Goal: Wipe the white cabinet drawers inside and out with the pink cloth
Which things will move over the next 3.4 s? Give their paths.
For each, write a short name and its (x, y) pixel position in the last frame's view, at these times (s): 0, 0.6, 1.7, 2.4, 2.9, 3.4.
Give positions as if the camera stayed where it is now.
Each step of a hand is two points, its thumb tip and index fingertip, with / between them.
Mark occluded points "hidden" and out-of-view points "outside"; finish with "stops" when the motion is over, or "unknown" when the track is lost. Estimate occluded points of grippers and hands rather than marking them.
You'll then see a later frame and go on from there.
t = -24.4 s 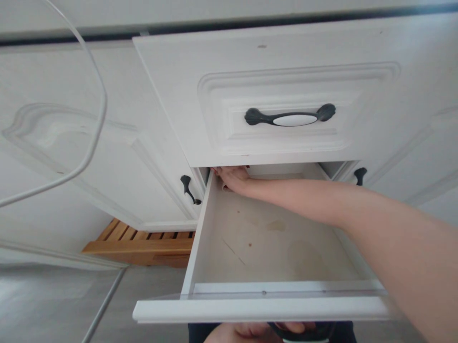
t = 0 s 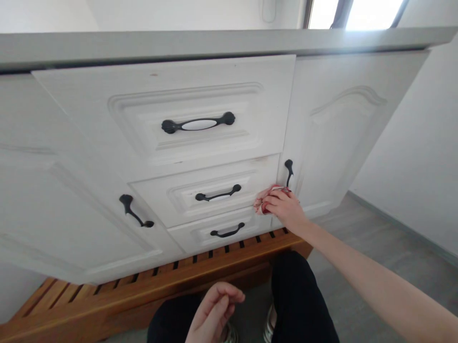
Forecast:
pink cloth with red trim: (269, 199) (172, 186) (270, 186) (222, 209) (173, 256) (246, 175)
left hand: (228, 294)/(234, 296) (224, 226)/(226, 217) outside/(258, 337) outside outside outside
right hand: (262, 195)/(258, 199) (176, 204)/(168, 207) (266, 198)/(270, 181) (216, 219)/(220, 204) (178, 258)/(167, 254) (218, 191)/(237, 170)

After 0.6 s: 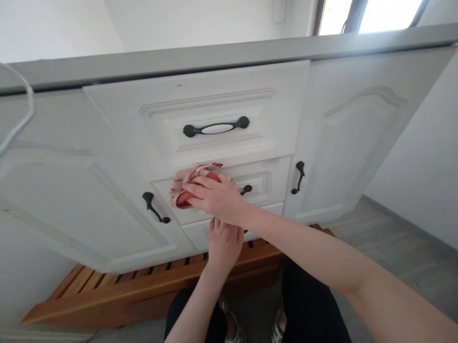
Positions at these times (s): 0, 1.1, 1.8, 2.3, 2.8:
pink cloth with red trim: (190, 185) (281, 187) (233, 208) (190, 250) (258, 175)
left hand: (237, 225)/(238, 216) outside/(268, 336) outside outside/(260, 342) outside/(263, 342)
right hand: (194, 201)/(186, 204) (277, 199)/(282, 181) (228, 218)/(232, 203) (194, 253)/(184, 249) (231, 190)/(249, 171)

